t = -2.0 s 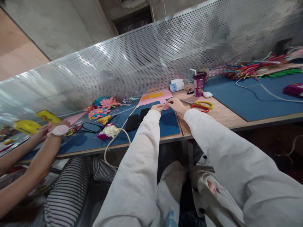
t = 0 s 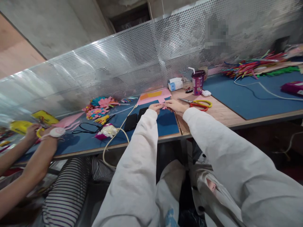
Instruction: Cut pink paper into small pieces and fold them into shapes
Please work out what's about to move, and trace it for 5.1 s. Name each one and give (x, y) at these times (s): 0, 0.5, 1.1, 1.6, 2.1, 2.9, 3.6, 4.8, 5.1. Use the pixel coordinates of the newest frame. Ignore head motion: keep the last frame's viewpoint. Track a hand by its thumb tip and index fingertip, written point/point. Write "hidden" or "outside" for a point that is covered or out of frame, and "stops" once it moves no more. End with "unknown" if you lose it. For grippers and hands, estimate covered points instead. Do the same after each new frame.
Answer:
right hand: (164, 104)/(166, 108) (169, 98)/(170, 101) (168, 105)/(172, 108) (176, 105)/(177, 104) (175, 107)/(178, 105) (175, 101)/(175, 101) (167, 100)/(167, 101) (166, 101)/(163, 105) (165, 102)/(164, 104)

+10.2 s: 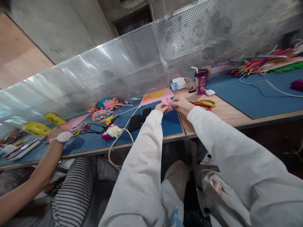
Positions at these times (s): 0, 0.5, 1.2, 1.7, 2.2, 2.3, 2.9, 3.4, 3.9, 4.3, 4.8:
left hand: (171, 106)/(170, 106) (170, 105)/(169, 106) (167, 105)/(166, 106) (167, 104)/(164, 105) (167, 104)/(163, 104) (166, 104)/(164, 104) (165, 104)/(164, 104) stops

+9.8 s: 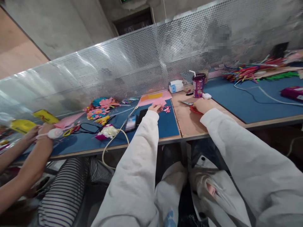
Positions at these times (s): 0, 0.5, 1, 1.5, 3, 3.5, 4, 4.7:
red and yellow scissors: (192, 106) (190, 104) (171, 97) (176, 99) (178, 106) stops
small pink paper square: (160, 102) (161, 103) (169, 107) (168, 110) (159, 101) stops
left hand: (162, 104)/(162, 106) (163, 104)/(163, 105) (171, 110)/(170, 109) (168, 110)/(168, 109) (161, 101)/(160, 102) stops
right hand: (194, 106)/(196, 107) (191, 106)/(195, 105) (172, 107)/(173, 101) (176, 106)/(180, 96) (180, 111)/(179, 111) stops

